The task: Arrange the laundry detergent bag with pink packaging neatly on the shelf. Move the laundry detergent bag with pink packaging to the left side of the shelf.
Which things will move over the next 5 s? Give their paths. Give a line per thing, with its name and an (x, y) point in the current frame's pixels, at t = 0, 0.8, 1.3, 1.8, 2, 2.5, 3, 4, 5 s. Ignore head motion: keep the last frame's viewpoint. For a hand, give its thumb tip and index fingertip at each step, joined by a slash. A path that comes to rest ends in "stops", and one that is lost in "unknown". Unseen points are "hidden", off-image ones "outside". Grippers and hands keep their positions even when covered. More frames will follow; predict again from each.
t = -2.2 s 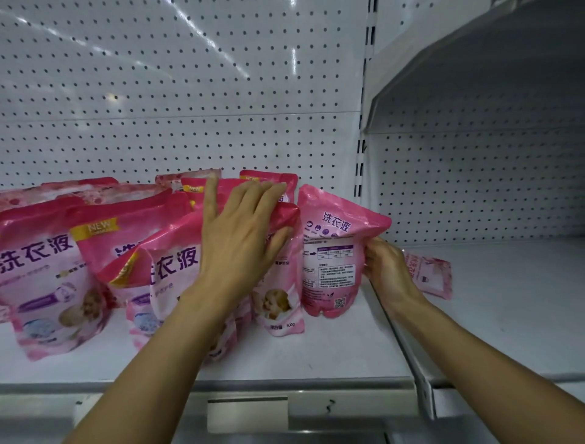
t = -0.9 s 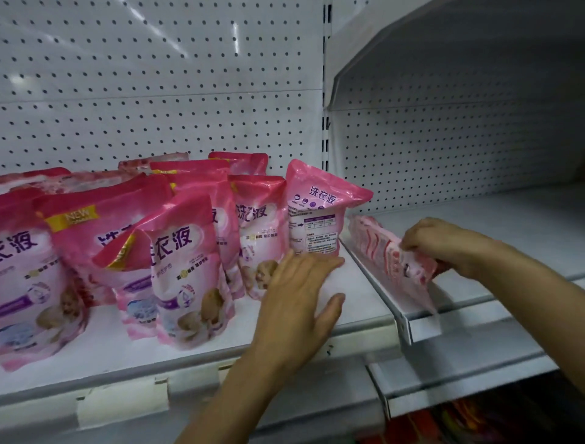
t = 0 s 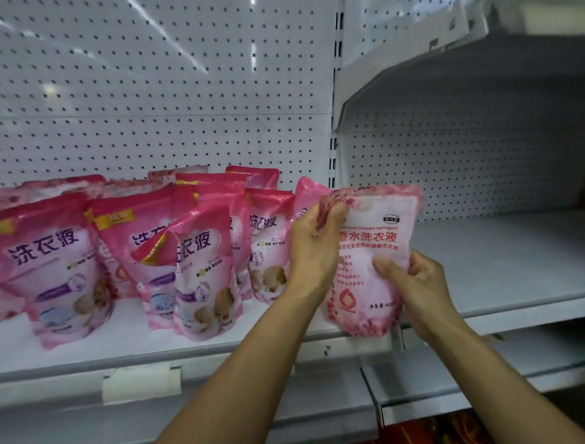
white and pink floral detergent pouch: (370, 261) (379, 243) stops
pink detergent pouch: (201, 270) (201, 270) (202, 270) (198, 272) (200, 273) (197, 276) (200, 272) (34, 397) outside
pink detergent pouch: (269, 245) (269, 245) (269, 245) (269, 245) (269, 245) (270, 246) (287, 254) (180, 335) outside
left hand: (344, 202)/(352, 202) (282, 266)/(273, 253) (157, 237)/(169, 241) (138, 209)/(150, 226) (185, 251)/(191, 253) (193, 262)/(194, 269) (214, 283)/(199, 276) (59, 377)/(30, 358) outside
right hand: (374, 260)/(374, 247) (393, 245)/(431, 229) (221, 254)/(228, 236) (229, 257)/(221, 263) (228, 256)/(218, 262) (276, 250)/(282, 256) (273, 274)/(291, 248) (183, 345)/(206, 294) outside

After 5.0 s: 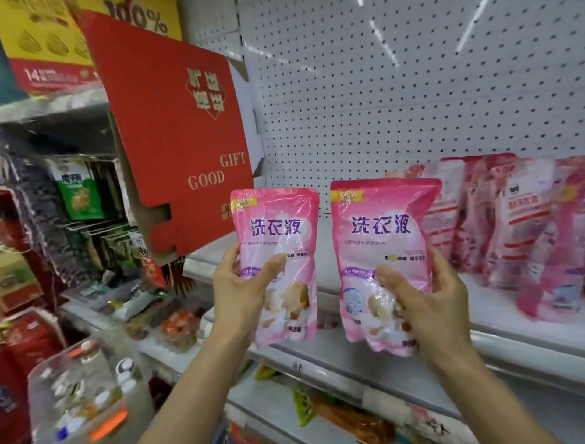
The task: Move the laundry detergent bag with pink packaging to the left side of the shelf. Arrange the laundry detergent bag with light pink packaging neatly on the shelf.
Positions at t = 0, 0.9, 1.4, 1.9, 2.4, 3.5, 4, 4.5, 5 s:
pink detergent pouch: (277, 264) (278, 191) (282, 192) (288, 192) (289, 186) (283, 187) stops
pink detergent pouch: (384, 264) (317, 190) (315, 192) (315, 191) stops
peach detergent pouch with lady picture: hidden (391, 217) (391, 217) (391, 217) (391, 217) (391, 217) (391, 217) (388, 224) (341, 231)
peach detergent pouch with lady picture: hidden hidden (427, 220) (427, 220) (427, 220) hidden hidden (406, 190) (375, 233)
left hand: (284, 258)/(266, 241) (278, 187)/(270, 179) (285, 209)/(280, 193) (289, 210)/(282, 193) (302, 210)/(287, 191) (559, 277)/(536, 242) (384, 199)/(360, 188) (386, 199)/(382, 196) (333, 215)/(336, 211)
right hand: (379, 271)/(400, 243) (314, 195)/(324, 190) (307, 214)/(326, 204) (315, 214)/(325, 205) (317, 210)/(336, 192) outside (460, 250)/(450, 235) (396, 247)/(386, 237) (366, 230)/(380, 216)

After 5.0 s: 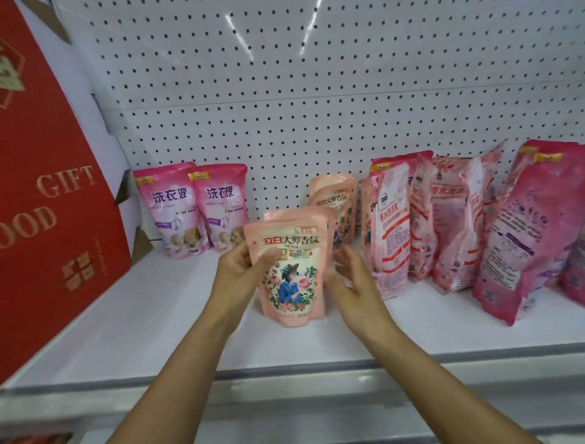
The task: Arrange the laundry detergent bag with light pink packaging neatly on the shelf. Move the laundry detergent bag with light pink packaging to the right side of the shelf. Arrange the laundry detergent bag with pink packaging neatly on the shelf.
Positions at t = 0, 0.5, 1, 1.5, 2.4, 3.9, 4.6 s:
peach detergent pouch with lady picture: (288, 270) (262, 268) (360, 298) outside outside outside outside
peach detergent pouch with lady picture: (318, 256) (315, 261) (412, 280) outside outside outside outside
left hand: (278, 254)/(276, 245) (245, 268)/(256, 269) (340, 300)/(357, 304) outside outside outside outside
right hand: (326, 267)/(334, 241) (326, 269)/(321, 266) (475, 301)/(471, 310) outside outside outside outside

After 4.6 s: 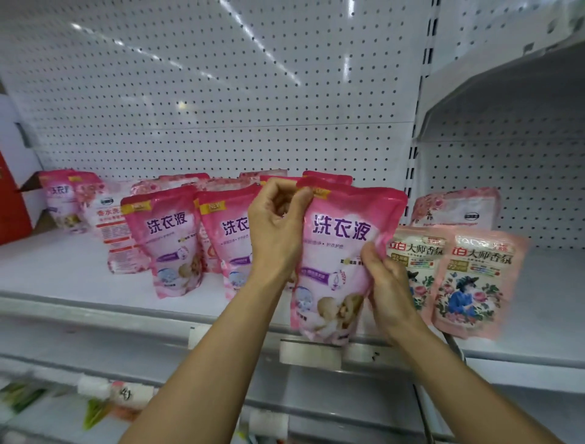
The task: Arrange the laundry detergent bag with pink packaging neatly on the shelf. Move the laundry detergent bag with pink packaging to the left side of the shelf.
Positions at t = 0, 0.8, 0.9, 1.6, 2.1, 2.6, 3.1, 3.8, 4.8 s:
pink detergent pouch: (340, 261) (255, 303) (234, 296) (200, 261) (170, 324) (19, 394) outside outside (28, 220)
pink detergent pouch: (293, 233) (293, 233) (293, 233) (298, 244) (265, 320) (104, 397) outside (28, 219) (68, 209)
left hand: (307, 190)/(304, 193) (252, 312)/(251, 299) (232, 304)/(233, 294) (187, 268)/(188, 255) (151, 331)/(147, 306) outside outside outside (10, 193)/(15, 194)
right hand: (365, 243)/(343, 252) (291, 271)/(288, 270) (295, 260)/(316, 247) (288, 255)/(303, 243) (252, 334)/(286, 301) (88, 420)/(120, 369) outside (16, 223)/(31, 208) (70, 187)/(67, 186)

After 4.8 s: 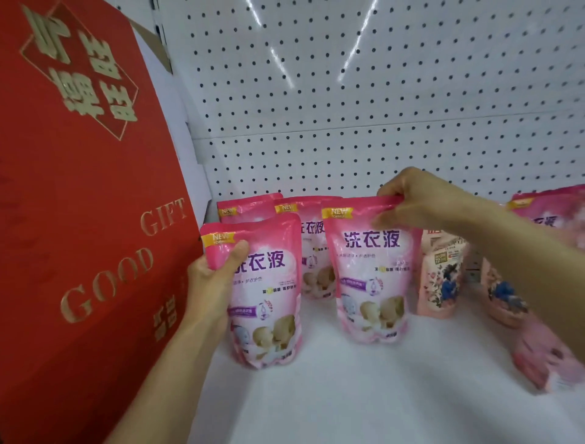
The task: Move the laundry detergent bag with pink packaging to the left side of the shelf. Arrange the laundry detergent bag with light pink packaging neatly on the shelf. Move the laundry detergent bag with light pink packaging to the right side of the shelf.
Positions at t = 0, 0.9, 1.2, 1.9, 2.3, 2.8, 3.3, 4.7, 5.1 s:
pink detergent pouch: (261, 291) (250, 262) (242, 258) (246, 257) stops
pink detergent pouch: (372, 267) (365, 248) (364, 237) stops
peach detergent pouch with lady picture: (441, 273) (441, 273) (441, 273) (430, 282) (474, 332) (550, 376) outside hidden outside
peach detergent pouch with lady picture: hidden hidden (447, 229) (447, 229) (447, 229) (421, 262) (428, 295) outside outside
left hand: (250, 246)/(248, 245) (245, 223)/(237, 222) (259, 248)/(207, 240) (410, 255)/(418, 257) (439, 264)/(445, 258) (434, 284)/(416, 265) (405, 286)/(413, 283) outside outside
right hand: (376, 226)/(385, 226) (377, 207)/(368, 205) (362, 255)/(353, 240) (439, 307)/(484, 270) (474, 346)/(472, 328) (543, 391)/(546, 371) outside unknown

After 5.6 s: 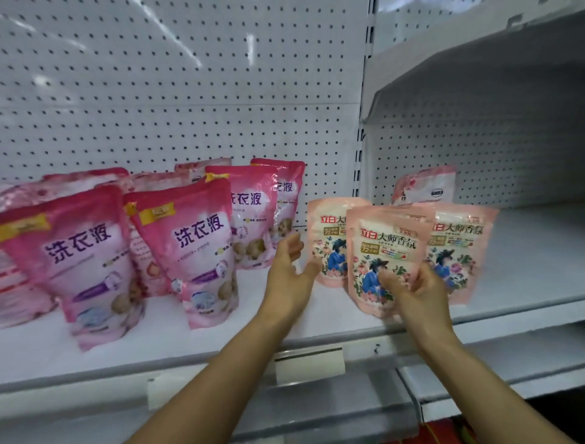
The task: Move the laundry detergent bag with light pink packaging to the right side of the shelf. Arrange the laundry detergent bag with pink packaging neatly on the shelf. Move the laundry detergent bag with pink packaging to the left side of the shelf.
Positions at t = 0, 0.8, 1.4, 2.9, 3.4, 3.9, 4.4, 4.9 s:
pink detergent pouch: (84, 267) (80, 265) (103, 267) outside outside outside outside outside
pink detergent pouch: (197, 255) (197, 255) (198, 261) outside outside outside outside outside
left hand: (320, 256)/(301, 232) (104, 288)/(25, 285) (113, 289)/(84, 270) outside outside outside outside outside
right hand: (382, 271)/(389, 257) (227, 282)/(247, 245) (184, 298)/(211, 257) outside outside outside outside outside

